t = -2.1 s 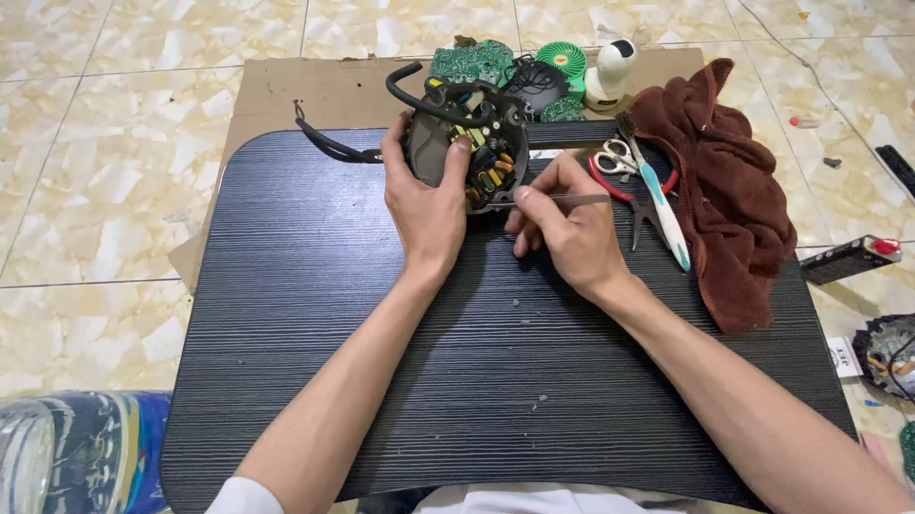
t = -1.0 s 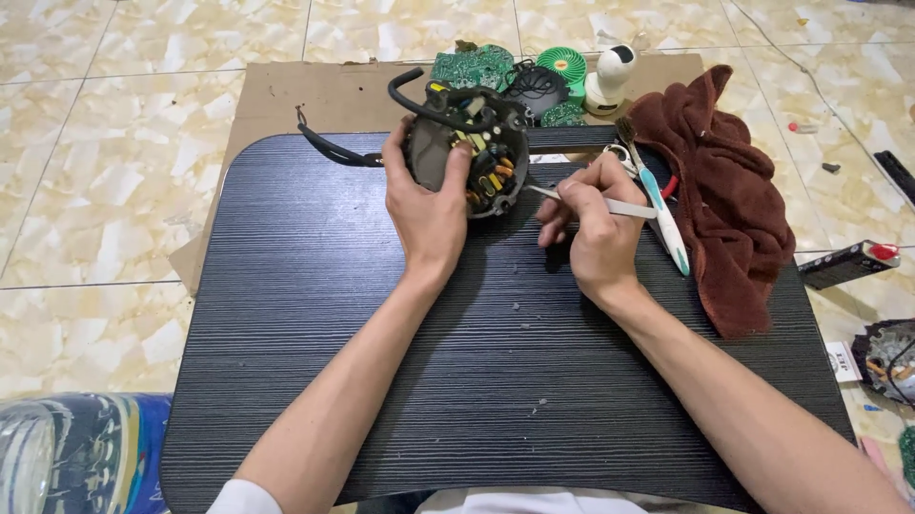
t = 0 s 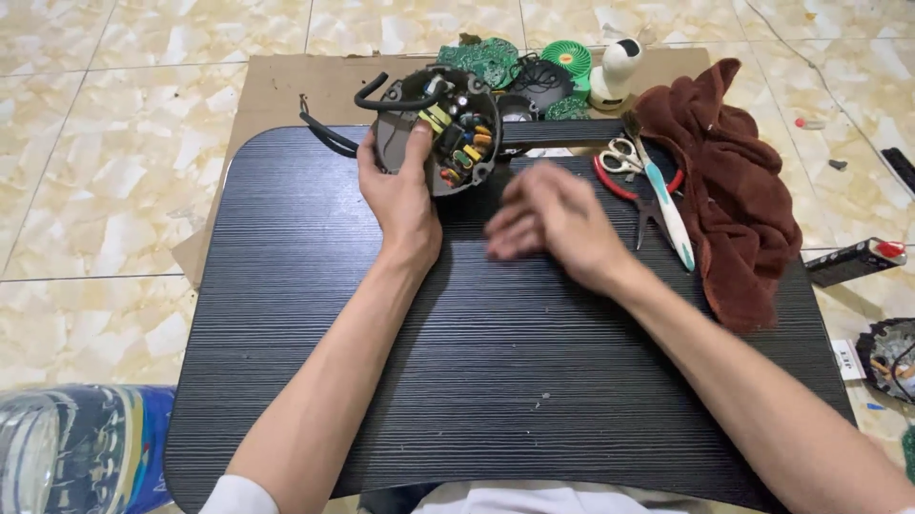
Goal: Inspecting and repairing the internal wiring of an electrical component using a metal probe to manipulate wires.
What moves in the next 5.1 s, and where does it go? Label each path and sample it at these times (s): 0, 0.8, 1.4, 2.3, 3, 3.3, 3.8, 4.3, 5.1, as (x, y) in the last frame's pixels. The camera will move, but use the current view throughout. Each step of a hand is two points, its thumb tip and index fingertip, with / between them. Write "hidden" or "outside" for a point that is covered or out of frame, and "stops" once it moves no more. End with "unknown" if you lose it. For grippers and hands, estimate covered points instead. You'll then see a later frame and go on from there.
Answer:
round dark electrical component with cables: (437, 131) (463, 143) (464, 148) stops
metal tweezers: hidden (611, 168) (552, 208) (534, 206) (541, 180) (541, 177) (532, 213) (530, 187) (533, 213)
left hand: (432, 123)/(389, 120) (464, 133)/(409, 109) (462, 134)/(408, 114) (461, 133)/(408, 110) (482, 146)/(428, 110) (481, 146)/(429, 109) (475, 142)/(422, 111) stops
right hand: (533, 165)/(502, 191) (598, 112)/(560, 124) (524, 205)/(523, 193) (504, 203)/(506, 194) (501, 199)/(504, 196) (500, 195)/(508, 193) (490, 206)/(490, 206) (490, 192)/(498, 205) (494, 211)/(502, 208)

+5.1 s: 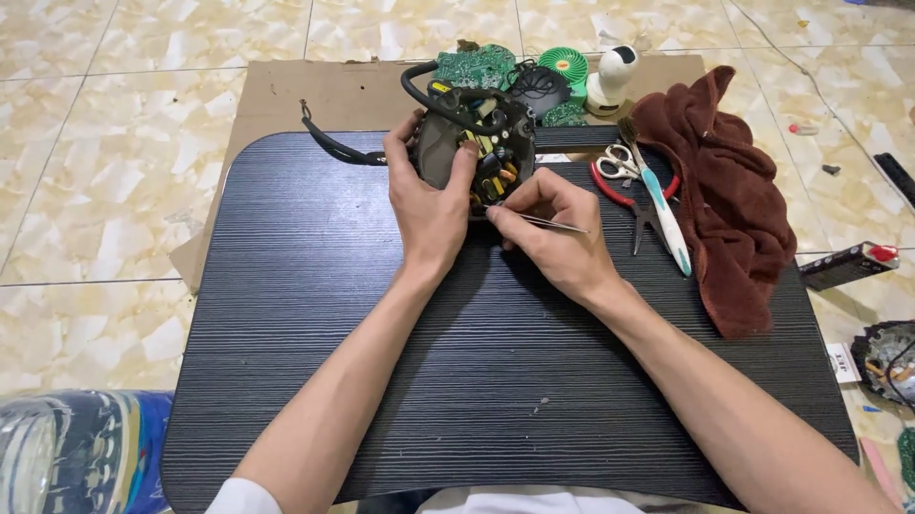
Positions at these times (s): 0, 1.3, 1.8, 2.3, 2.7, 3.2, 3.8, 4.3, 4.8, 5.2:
metal tweezers: (533, 218) (528, 216) (533, 214) (534, 212) (537, 213) (552, 207) (604, 182) (534, 215) stops
right hand: (494, 216)/(503, 213) (484, 212)/(497, 212) (486, 208)/(497, 210) (487, 206)/(498, 210) (491, 203)/(501, 215) (504, 197)/(519, 213) (572, 152)/(578, 165) (498, 207)/(504, 207) stops

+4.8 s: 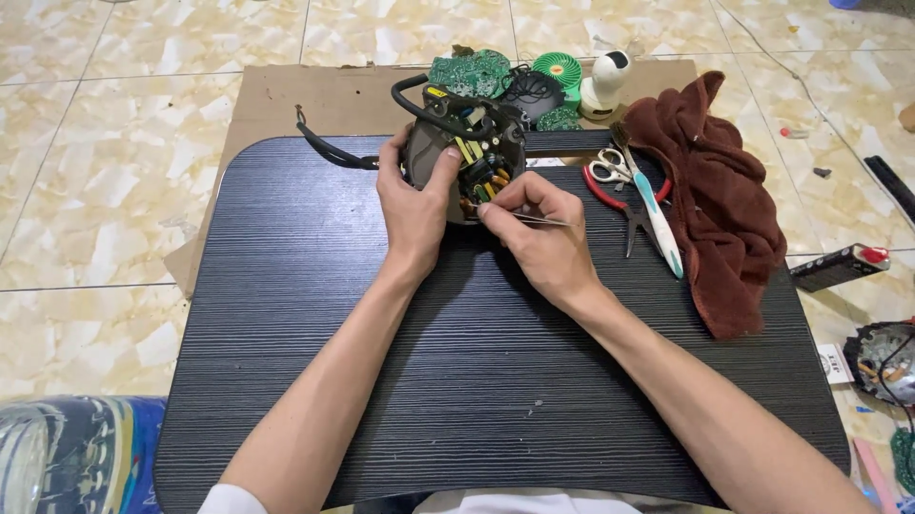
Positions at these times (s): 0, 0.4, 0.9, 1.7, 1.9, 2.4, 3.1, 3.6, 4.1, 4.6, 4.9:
metal tweezers: (520, 217) (526, 215) (522, 210) (527, 202) (536, 213) (522, 217) (529, 213) (518, 233) (515, 230) (521, 235) (541, 226)
right hand: (487, 208)/(493, 210) (487, 211)/(495, 205) (486, 206)/(492, 203) (491, 212)/(494, 208) (490, 215)/(497, 209) (485, 208)/(491, 206) (478, 205)/(494, 207) (480, 227)/(490, 217) (481, 217)/(488, 223) (487, 223)/(493, 231) (505, 215)/(512, 222)

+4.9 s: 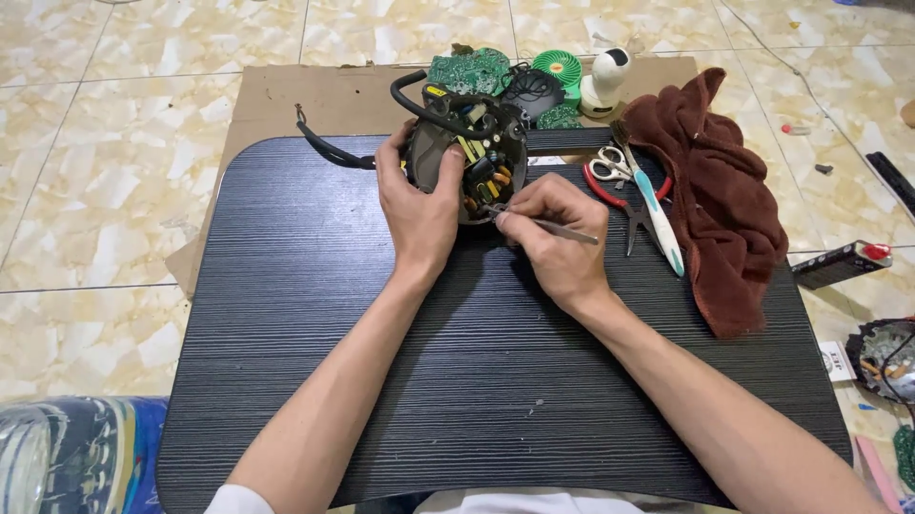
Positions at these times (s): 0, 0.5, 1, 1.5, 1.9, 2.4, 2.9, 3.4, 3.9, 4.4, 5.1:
metal tweezers: (540, 224) (575, 197) (530, 229) (530, 236) (529, 231) (530, 233) (575, 200) (531, 221) (528, 199) (531, 176) (539, 209)
right hand: (504, 214)/(512, 221) (546, 179)/(561, 179) (501, 221)/(510, 215) (498, 221)/(508, 231) (498, 220)/(508, 219) (497, 220)/(503, 229) (534, 180)/(548, 181) (501, 212)/(502, 213) (488, 202)/(498, 214) (492, 196)/(503, 199) (507, 201)/(512, 206)

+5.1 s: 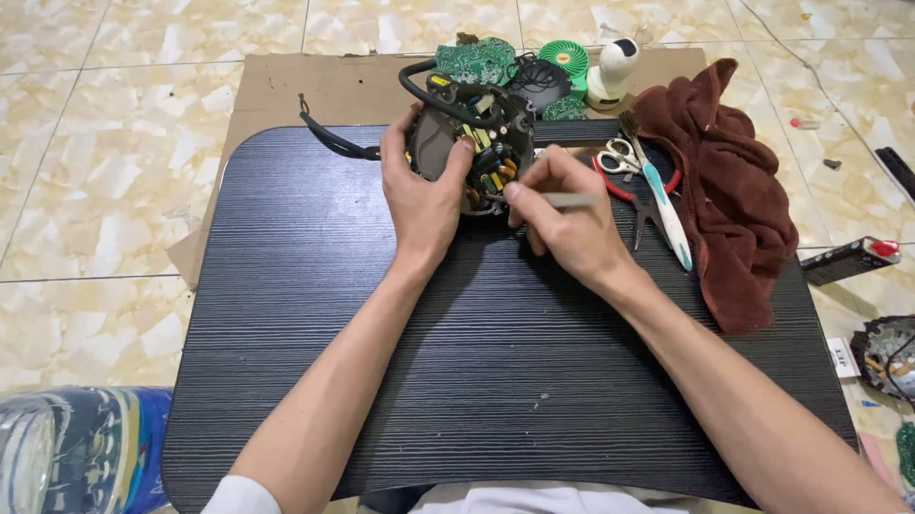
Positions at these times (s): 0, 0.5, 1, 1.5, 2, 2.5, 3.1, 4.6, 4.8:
metal tweezers: (545, 201) (542, 187) (545, 179) (541, 188) (557, 203) (541, 210) stops
right hand: (513, 193)/(518, 198) (503, 190)/(519, 203) (511, 182)/(528, 194) (510, 191)/(521, 203) (522, 209)/(531, 204) (505, 214)/(512, 206) (501, 218)/(510, 209) (509, 207)/(516, 194) (511, 205)/(515, 192)

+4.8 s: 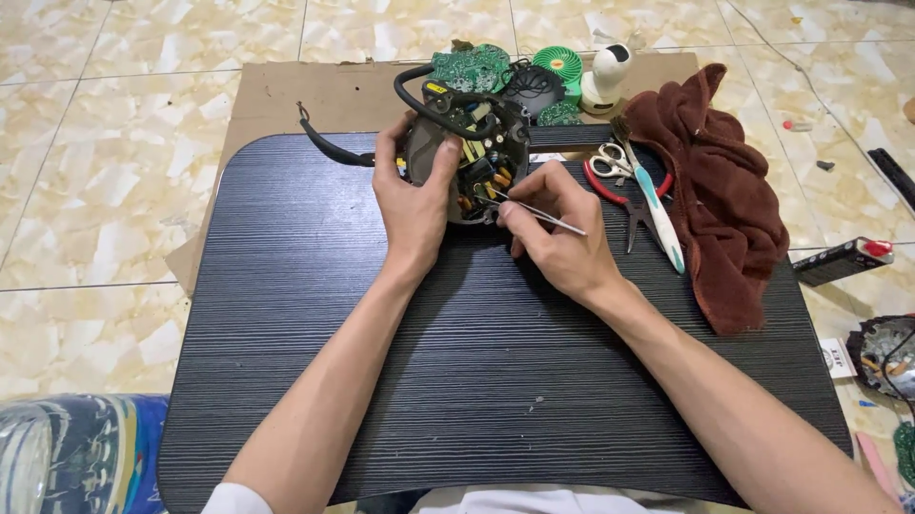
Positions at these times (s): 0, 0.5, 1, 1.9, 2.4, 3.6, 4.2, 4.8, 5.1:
metal tweezers: (536, 213) (533, 225) (510, 248) (525, 238) (520, 234) (509, 252) (537, 236) (526, 216) (524, 221)
left hand: (457, 141)/(414, 113) (457, 148)/(420, 122) (473, 154)/(436, 126) (465, 150)/(424, 126) (463, 152)/(421, 128) (463, 151)/(420, 129) (464, 148)/(418, 127) (471, 154)/(426, 124) (475, 155)/(430, 123)
right hand: (507, 210)/(511, 197) (498, 196)/(493, 206) (475, 216)/(481, 215) (484, 212)/(491, 221) (482, 206)/(498, 228) (470, 230)/(495, 226) (541, 220)/(498, 224) (525, 225)/(520, 211) (515, 223)/(517, 227)

